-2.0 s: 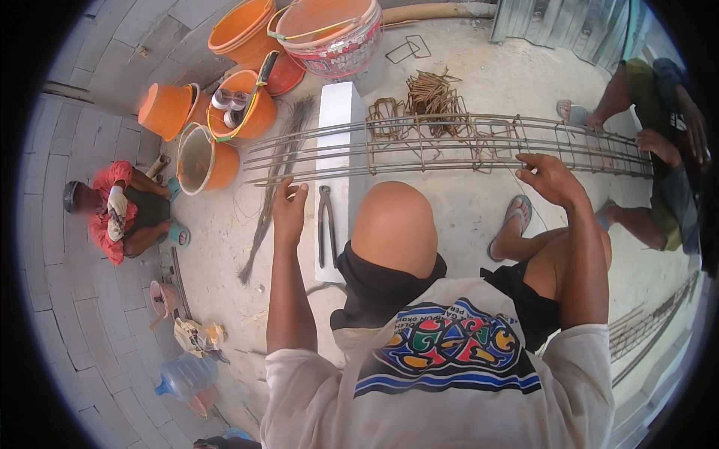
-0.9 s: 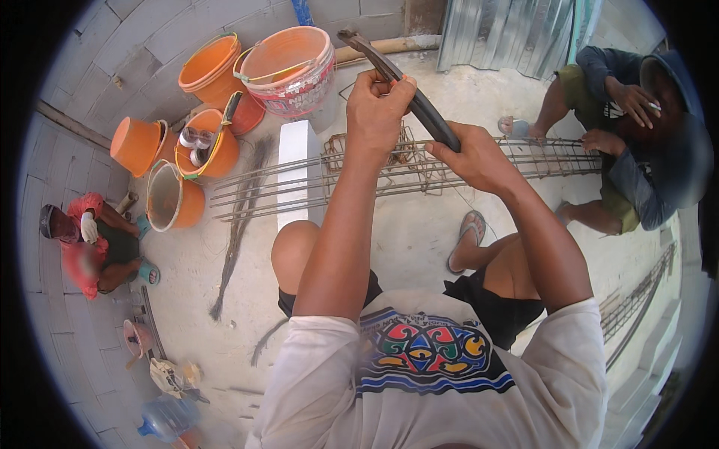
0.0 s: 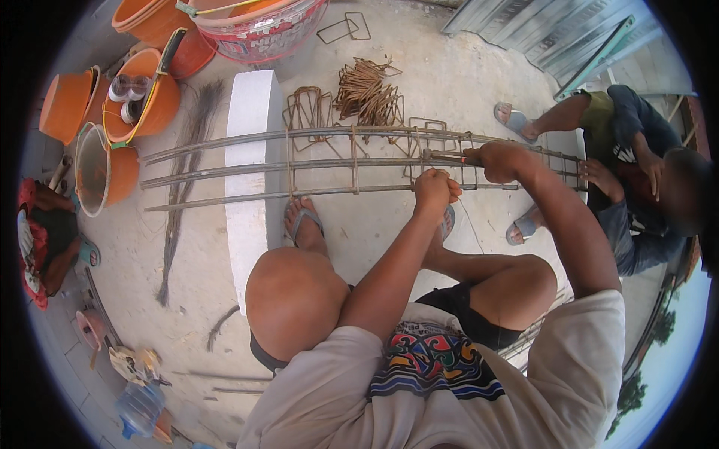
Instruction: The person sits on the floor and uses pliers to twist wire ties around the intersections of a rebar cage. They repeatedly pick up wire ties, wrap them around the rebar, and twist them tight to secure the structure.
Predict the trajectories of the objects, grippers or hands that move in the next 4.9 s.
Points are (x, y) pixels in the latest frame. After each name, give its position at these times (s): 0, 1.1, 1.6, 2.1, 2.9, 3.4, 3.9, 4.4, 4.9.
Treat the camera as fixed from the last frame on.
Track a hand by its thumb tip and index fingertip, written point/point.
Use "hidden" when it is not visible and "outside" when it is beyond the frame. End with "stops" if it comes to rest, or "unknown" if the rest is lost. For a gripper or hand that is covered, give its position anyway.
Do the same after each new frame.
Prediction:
black-handled pincer pliers: (458, 157) (450, 154) (471, 171) (470, 181) (471, 194) (473, 173) (475, 164) stops
thin strand of tie wire: (466, 216) (477, 213) (538, 235) (528, 238) (512, 243) hidden hidden hidden hidden
left hand: (445, 171)/(449, 175) (449, 180)/(435, 175) (472, 166)/(467, 155) (467, 184)/(473, 176) (464, 193)/(466, 184) (476, 171)/(472, 161) (472, 168)/(472, 150) (471, 175)/(474, 156) (479, 172)/(480, 159)
right hand: (493, 171)/(468, 159) (477, 157)/(472, 153) (478, 183)/(485, 173) (483, 196)/(487, 185) (467, 216)/(477, 219) (482, 191)/(493, 189) (501, 177)/(504, 167) (499, 178)/(503, 160) (496, 186)/(508, 173)

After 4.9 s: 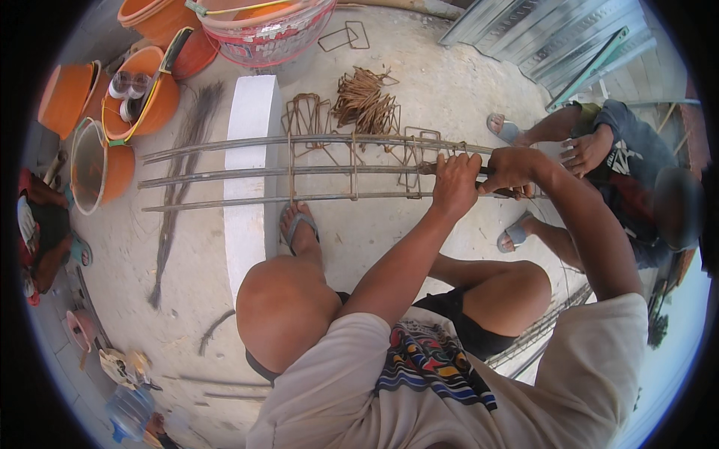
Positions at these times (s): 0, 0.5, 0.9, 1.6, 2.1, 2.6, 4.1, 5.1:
black-handled pincer pliers: (472, 173) (473, 178) (467, 191) (446, 144) (475, 262) (399, 381) hidden hidden
thin strand of tie wire: hidden hidden (530, 236) (490, 194) (498, 273) (527, 201) (426, 141) (409, 134)
left hand: (472, 179)/(473, 166) (472, 187)/(474, 174) (459, 190)/(471, 173) (472, 101)/(462, 97) (521, 262)/(510, 218) (426, 417)/(502, 254) (384, 89)/(375, 72) (408, 120)/(406, 129)
right hand: (488, 192)/(499, 180) (487, 203)/(499, 201) (482, 211)/(490, 206) (494, 241)/(484, 218) (504, 291)/(488, 265) (533, 208)/(519, 197) (442, 170)/(440, 169) (411, 147)/(410, 154)

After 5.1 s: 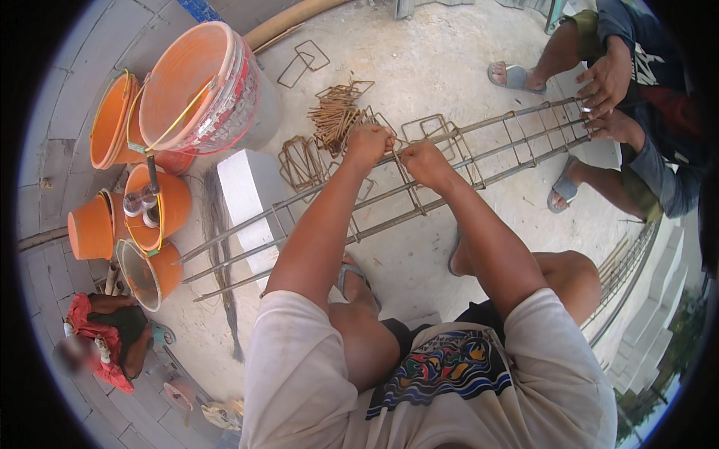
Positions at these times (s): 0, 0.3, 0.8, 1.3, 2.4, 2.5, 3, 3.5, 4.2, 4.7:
thin strand of tie wire: (397, 144) (399, 144) (398, 149) (394, 155) (392, 145) (390, 145) (400, 148) (396, 147) (396, 149) (405, 175)
left hand: (390, 129)/(393, 138) (392, 135)/(393, 142) (389, 154)/(390, 154) (388, 173)/(381, 160) (385, 146)/(386, 143) (383, 146)/(384, 142) (392, 150)/(392, 144) (392, 155)/(394, 140) (396, 155)/(395, 148) (317, 125)/(316, 115)
right hand: (404, 158)/(407, 165) (400, 160)/(401, 167) (400, 159)/(402, 169) (390, 158)/(399, 161) (392, 160)/(399, 162) (392, 160)/(398, 162) (411, 159)/(412, 167) (403, 151)/(403, 155) (413, 163)/(416, 165) (421, 185)/(414, 169)

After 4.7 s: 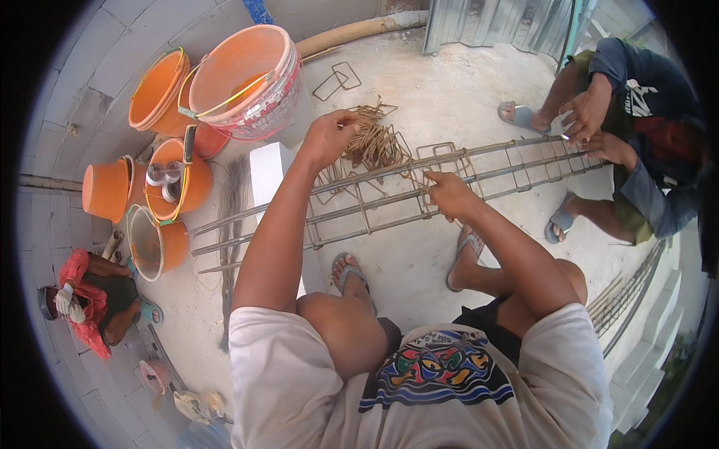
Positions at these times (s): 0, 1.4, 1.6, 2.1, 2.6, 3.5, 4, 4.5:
black-handled pincer pliers: hidden (242, 233) (346, 100) (444, 144) (436, 144) (431, 132) (425, 119) (452, 138)
thin strand of tie wire: (420, 176) hidden (434, 199) (434, 199) (434, 199) (456, 103) (465, 50) hidden
left hand: (354, 126)/(353, 119) (286, 253)/(265, 222) (378, 159)/(351, 135) (407, 181)/(396, 159) (425, 172)/(409, 143) (442, 156)/(432, 148) (436, 141)/(422, 117) (460, 154)/(449, 130)
right hand: (432, 191)/(427, 180) (326, 279)/(305, 214) (376, 162)/(375, 135) (472, 146)/(469, 143) (459, 134)/(456, 136) (436, 124)/(432, 108) (430, 106)/(431, 101) (465, 141)/(474, 132)

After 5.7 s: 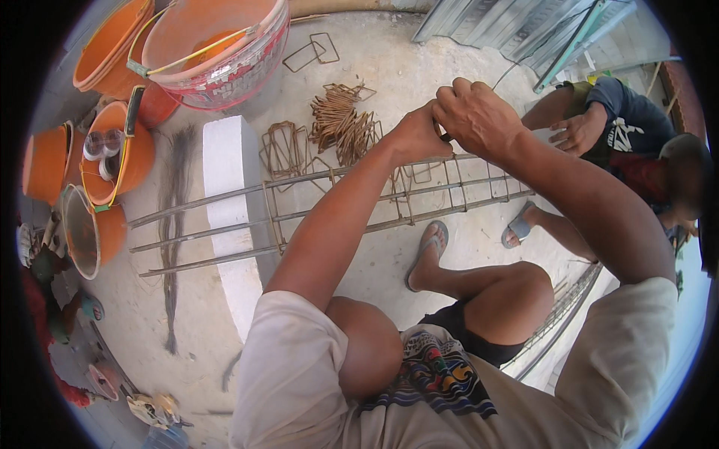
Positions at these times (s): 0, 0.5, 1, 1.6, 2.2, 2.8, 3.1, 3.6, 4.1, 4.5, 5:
black-handled pincer pliers: (440, 130) (449, 119) (456, 126) (461, 134) (459, 131) (448, 150) (450, 144) (308, 252) (263, 367) (213, 310) hidden
thin strand of tie wire: (506, 74) (518, 66) hidden hidden hidden hidden hidden (465, 340) (544, 444) (428, 334) (376, 317)
left hand: (450, 149)/(443, 120) (459, 135)/(451, 123) (467, 146)/(452, 113) (470, 152)/(461, 145) (460, 132)/(459, 122) (414, 138)/(397, 111) (369, 152)/(357, 139) (278, 182)/(315, 127) (258, 305)/(257, 272) (229, 296)/(217, 298) (295, 318)/(275, 276)
right hand: (455, 125)/(456, 116) (470, 122)/(463, 109) (479, 120)/(470, 113) (477, 132)/(476, 125) (471, 120)/(474, 118) (479, 162)/(492, 155) (480, 159)/(489, 157) (407, 253)/(411, 195) (446, 204)/(424, 184) (405, 234)/(387, 231) (370, 293)/(358, 284)

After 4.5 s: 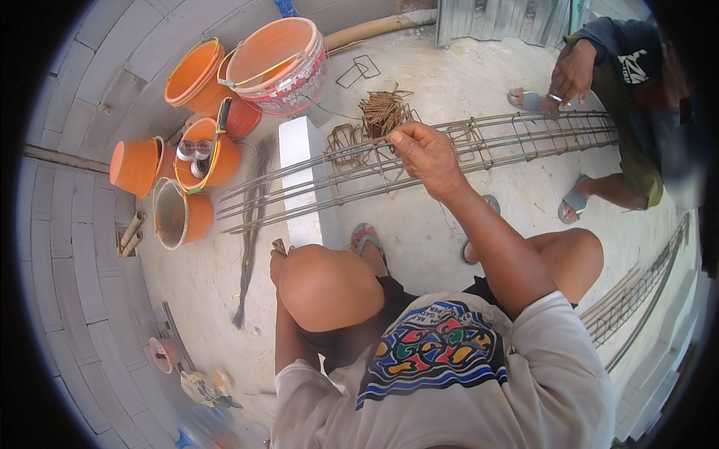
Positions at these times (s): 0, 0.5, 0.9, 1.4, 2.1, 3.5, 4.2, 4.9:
black-handled pincer pliers: (280, 248) hidden hidden hidden hidden (297, 248) stops
thin strand of tie wire: (380, 137) (370, 181) (361, 191) (369, 181) (396, 188) (385, 193) (390, 192) (393, 182)
left hand: (297, 248)/(288, 254) (320, 173)/(317, 164) (312, 151)/(312, 172) (373, 168)/(360, 175) (384, 176)/(378, 164) (381, 198)/(382, 202) (387, 196)/(394, 189) (390, 189)/(396, 180)
right hand: (401, 131)/(395, 138) (391, 194)/(387, 195) (385, 200)/(377, 201) (382, 194)/(370, 187) (400, 198)/(393, 191) (390, 189)/(394, 193) (392, 189)/(397, 194) (395, 186)/(394, 171)

